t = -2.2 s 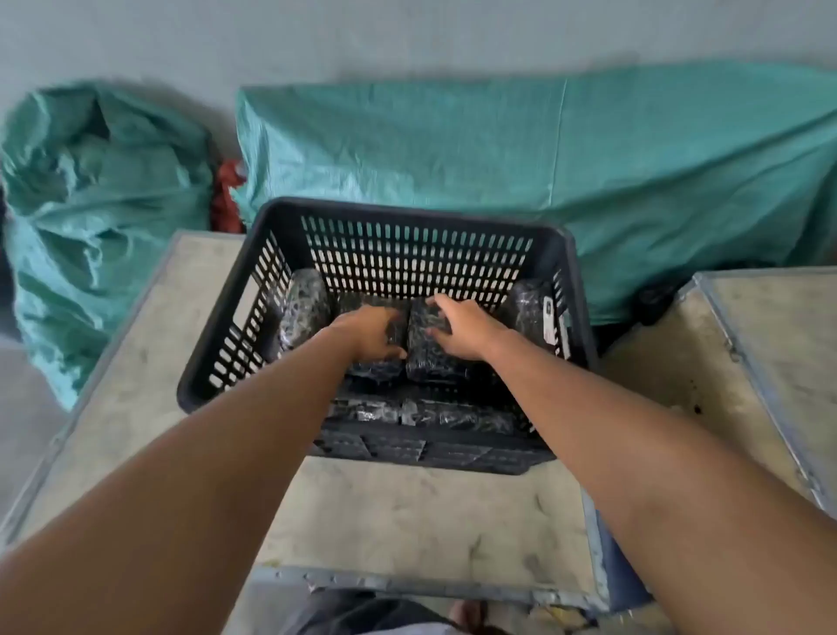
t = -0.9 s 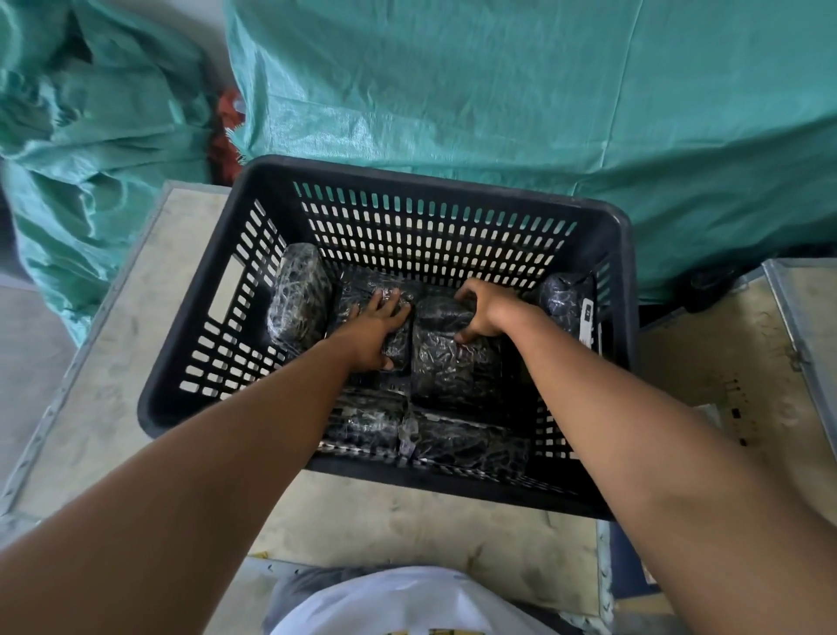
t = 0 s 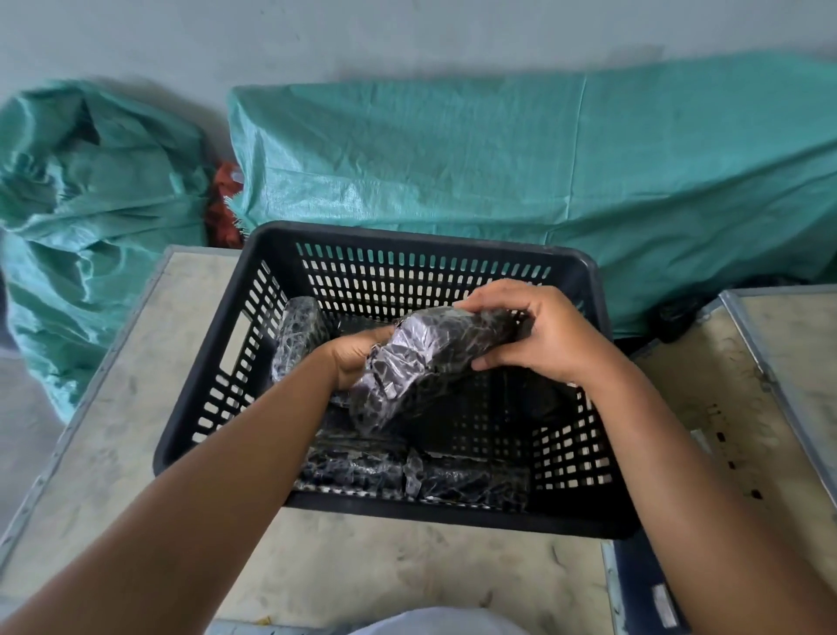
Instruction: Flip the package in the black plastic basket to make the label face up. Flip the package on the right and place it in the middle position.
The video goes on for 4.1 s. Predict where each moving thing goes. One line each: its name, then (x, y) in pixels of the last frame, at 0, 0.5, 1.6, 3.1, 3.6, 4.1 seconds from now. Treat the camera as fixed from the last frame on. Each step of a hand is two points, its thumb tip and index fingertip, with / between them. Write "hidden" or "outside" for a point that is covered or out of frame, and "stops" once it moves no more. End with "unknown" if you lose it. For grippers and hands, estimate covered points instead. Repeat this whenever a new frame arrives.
black wrapped package with white label: (425, 360) (439, 323) (463, 355) (470, 408) stops
smooth black package with white label: (536, 393) (536, 393) (536, 393) (529, 376) (525, 366) (554, 345)
left hand: (401, 360)/(410, 361) (405, 339)/(424, 319) (447, 392)/(416, 329) (431, 407)/(439, 360) (446, 407)/(456, 348) (518, 442)/(494, 315)
right hand: (469, 364)/(455, 302) (473, 303)/(479, 265) (461, 401)/(470, 331) (500, 382)/(536, 331) (503, 367)/(524, 324) (552, 310)/(582, 274)

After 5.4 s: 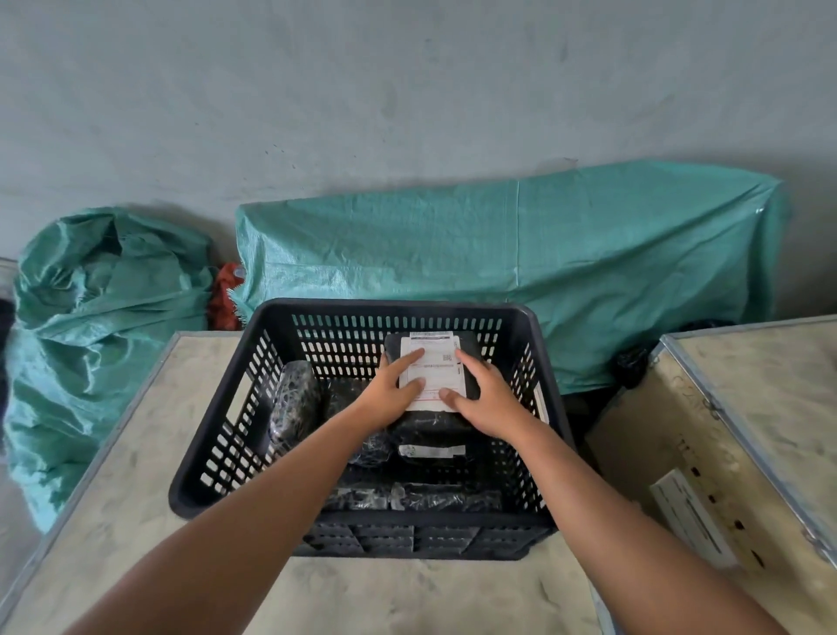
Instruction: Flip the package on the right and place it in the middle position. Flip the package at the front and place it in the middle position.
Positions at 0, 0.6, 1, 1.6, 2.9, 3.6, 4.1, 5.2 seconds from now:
smooth black package with white label: (430, 377) (435, 394) (433, 393) (431, 444) stops
black wrapped package with white label: (447, 499) (447, 499) (447, 499) (447, 499) (442, 422) (447, 354) (434, 373) (418, 393)
left hand: (424, 380)/(423, 350) (418, 410)/(418, 371) (422, 407)/(420, 375) (423, 396)/(425, 360) (410, 403)/(423, 386) (437, 390)/(427, 330) (430, 422)/(417, 352) (332, 377)/(325, 333)
right hand: (439, 391)/(455, 350) (437, 417)/(452, 371) (434, 417)/(450, 377) (470, 403)/(481, 363) (463, 443)/(458, 416) (462, 368)/(461, 330) (439, 414)/(454, 352) (401, 377)/(404, 350)

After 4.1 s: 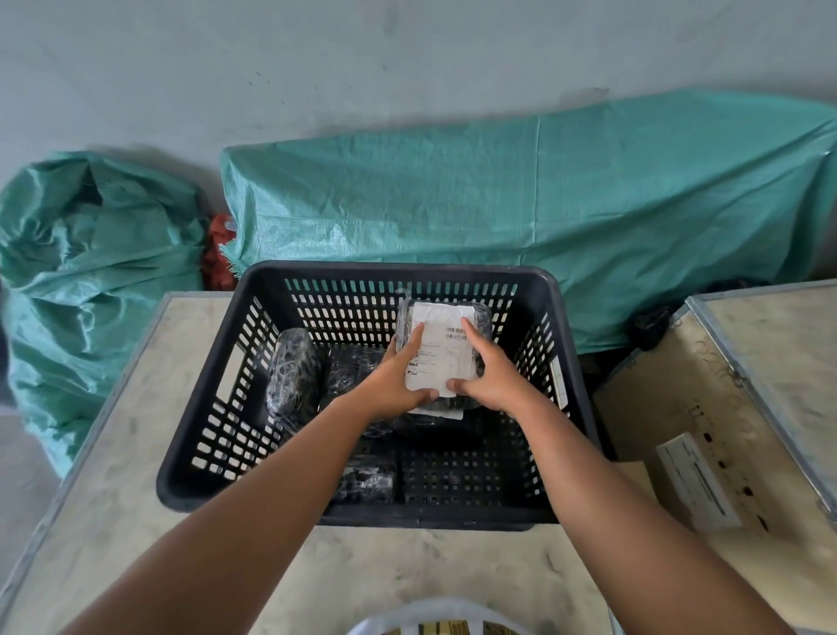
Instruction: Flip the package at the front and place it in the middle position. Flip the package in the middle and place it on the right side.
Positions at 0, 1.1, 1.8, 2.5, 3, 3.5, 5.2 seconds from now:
black wrapped package with white label: (442, 348) (435, 365) stops
black wrapped package with white label: (354, 380) (354, 380) (358, 388) (338, 378) (342, 372) (329, 356) (342, 361)
left hand: (436, 397)/(423, 321) (327, 357)/(319, 305) (235, 386)/(237, 332) (233, 385)/(235, 327) (240, 380)/(241, 332) (276, 349)/(264, 335) (327, 382)/(330, 356)
right hand: (446, 388)/(463, 320) (405, 353)/(409, 321) (357, 447)/(332, 391) (339, 398)/(313, 358) (344, 350)/(332, 320) (379, 290)/(345, 263) (342, 382)/(363, 332)

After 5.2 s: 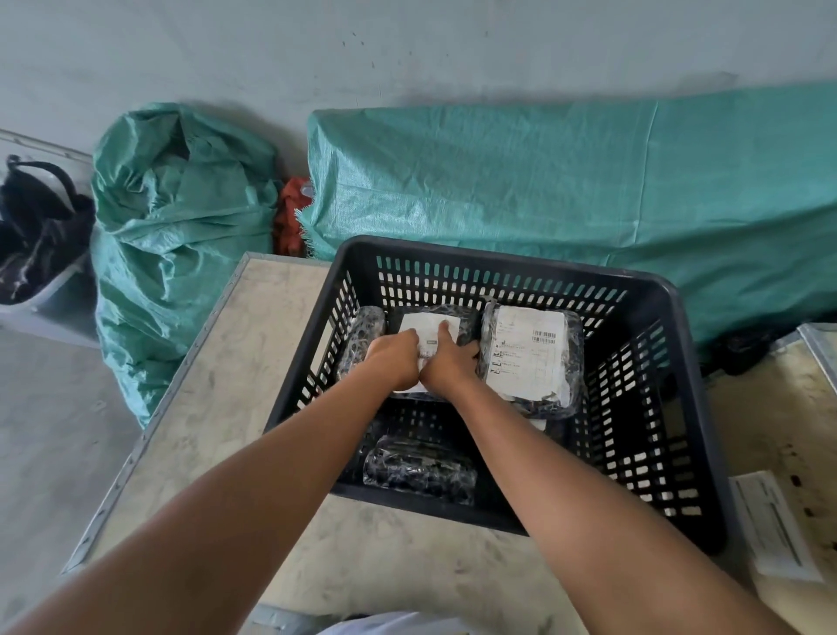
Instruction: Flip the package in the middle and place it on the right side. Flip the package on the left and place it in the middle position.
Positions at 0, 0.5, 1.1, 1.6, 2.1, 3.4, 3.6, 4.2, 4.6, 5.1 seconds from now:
black wrapped package with white label: (430, 348) (426, 363) (422, 379) (416, 417) stops
black wrapped package with white label: (361, 343) (361, 343) (361, 343) (361, 343) (363, 371) (433, 365) (423, 325) (426, 343) (426, 357) (430, 359)

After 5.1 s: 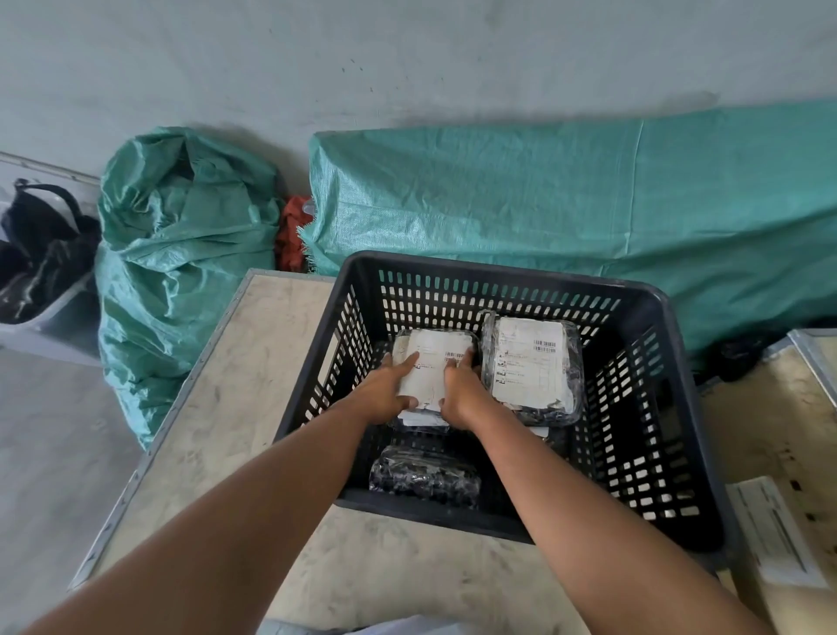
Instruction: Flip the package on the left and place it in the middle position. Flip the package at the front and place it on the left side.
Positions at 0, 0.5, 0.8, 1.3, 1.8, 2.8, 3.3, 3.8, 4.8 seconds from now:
black wrapped package with white label: (432, 369) (432, 371) (429, 410) stops
black wrapped package with white label: (425, 475) (425, 475) (425, 475) (432, 473) (434, 453) (434, 367) (445, 340) (431, 354) (434, 353)
left hand: (412, 405)/(414, 351) (424, 364)/(423, 326) (409, 422)/(424, 395) (393, 486)/(440, 470) (410, 461)/(431, 413) (396, 314)/(423, 284) (424, 369)/(415, 307) (418, 383)/(408, 330) (434, 381)/(414, 328)
right hand: (449, 405)/(456, 352) (459, 361)/(466, 335) (471, 410)/(467, 389) (464, 487)/(446, 464) (464, 474)/(452, 450) (466, 391)/(469, 356) (461, 348)/(468, 312) (447, 366)/(458, 337) (455, 361)/(467, 334)

